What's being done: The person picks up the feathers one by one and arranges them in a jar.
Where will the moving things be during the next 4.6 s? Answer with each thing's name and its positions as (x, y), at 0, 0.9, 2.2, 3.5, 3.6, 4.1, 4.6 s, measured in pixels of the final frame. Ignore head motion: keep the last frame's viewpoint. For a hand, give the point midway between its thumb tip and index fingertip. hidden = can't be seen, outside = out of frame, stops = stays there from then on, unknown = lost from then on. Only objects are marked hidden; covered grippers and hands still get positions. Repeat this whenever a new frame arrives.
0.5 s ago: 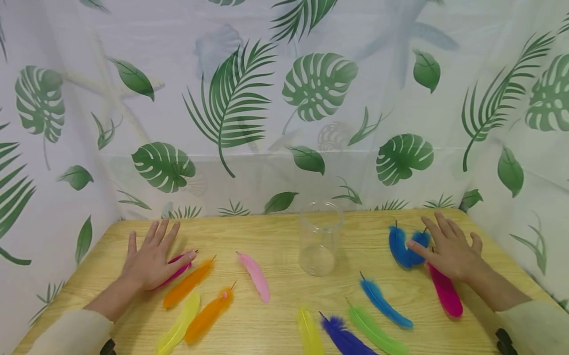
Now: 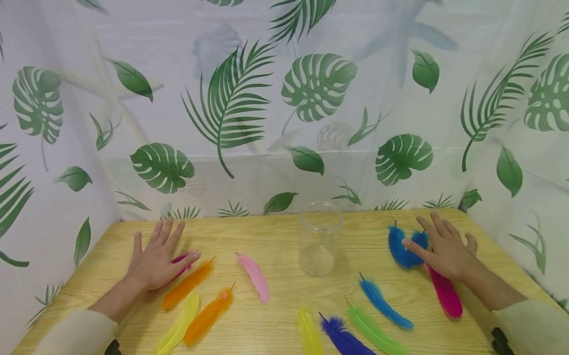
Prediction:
left hand: (208, 232) (219, 231) (241, 233) (260, 234) (260, 233) (261, 235) (266, 231)
right hand: (410, 224) (397, 225) (376, 228) (358, 227) (357, 226) (349, 230) unknown

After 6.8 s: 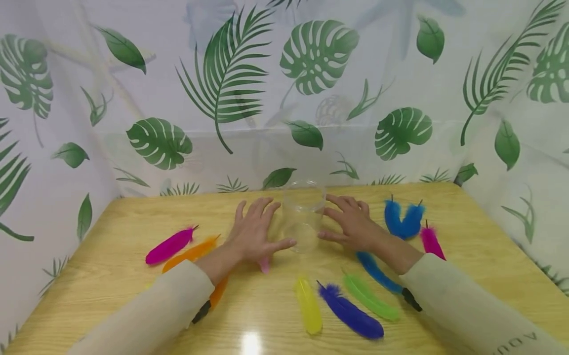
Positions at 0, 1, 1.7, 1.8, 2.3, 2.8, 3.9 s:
right hand: (325, 221) (316, 221) (317, 221) (318, 220) (325, 209) (332, 208) (356, 210)

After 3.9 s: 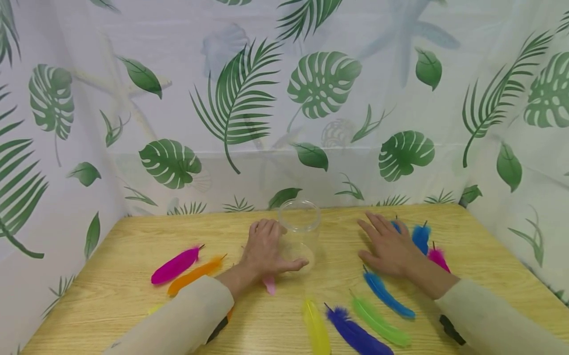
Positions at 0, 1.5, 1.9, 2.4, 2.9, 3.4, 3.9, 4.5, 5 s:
light blue feather: (421, 239) (421, 239) (414, 240) (413, 237) (411, 237) (419, 227) (417, 217) (405, 231) (399, 227)
light blue feather: (398, 230) (398, 230) (398, 230) (398, 230) (398, 230) (398, 230) (402, 244) (397, 243) (397, 243)
magenta feather: (438, 260) (443, 288) (436, 285) (416, 263) (408, 258) (410, 258) stops
right hand: (361, 231) (410, 233) (412, 244) (408, 240) (404, 236) (410, 228) (419, 212) (407, 221) (401, 216)

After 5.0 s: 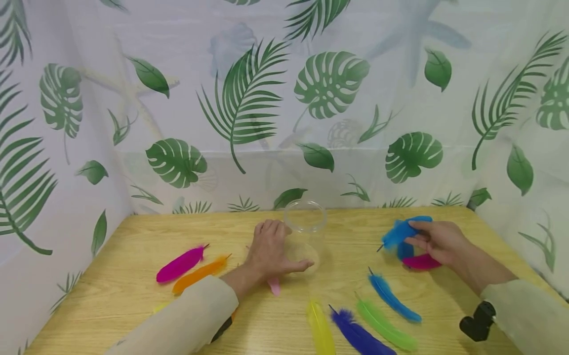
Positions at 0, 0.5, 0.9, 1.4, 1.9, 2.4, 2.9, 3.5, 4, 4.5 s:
light blue feather: (405, 230) (394, 219) (389, 216) (378, 205) (360, 189) (331, 197) (299, 237) stops
right hand: (408, 218) (399, 208) (396, 206) (388, 195) (371, 178) (347, 182) (358, 185) (392, 193) (410, 202) (422, 210)

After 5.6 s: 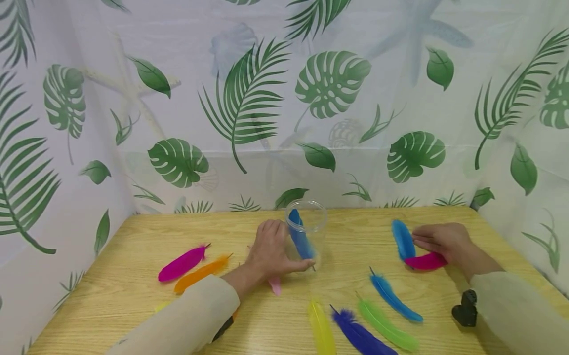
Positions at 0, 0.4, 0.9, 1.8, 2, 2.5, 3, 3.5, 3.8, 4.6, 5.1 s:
light blue feather: (404, 241) (404, 244) (406, 244) (390, 234) (386, 232) (379, 227) (367, 221) (357, 215) (351, 204) (318, 195) (310, 234)
right hand: (412, 224) (414, 228) (411, 227) (400, 215) (397, 214) (390, 211) (380, 204) (371, 198) (367, 188) (342, 177) (355, 182)

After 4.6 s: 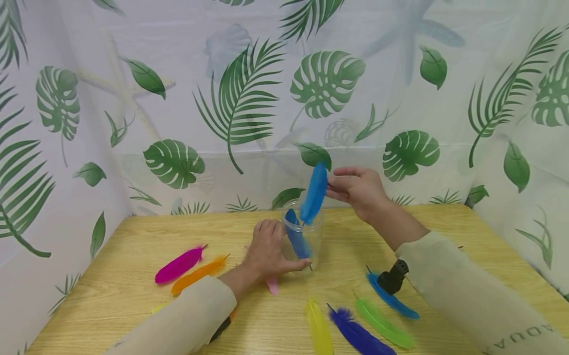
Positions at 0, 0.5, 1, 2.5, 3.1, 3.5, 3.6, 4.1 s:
light blue feather: (315, 194) (307, 233) stops
right hand: (338, 176) (351, 181) (377, 187) (437, 210) (459, 217) (451, 226) (448, 230) (433, 237)

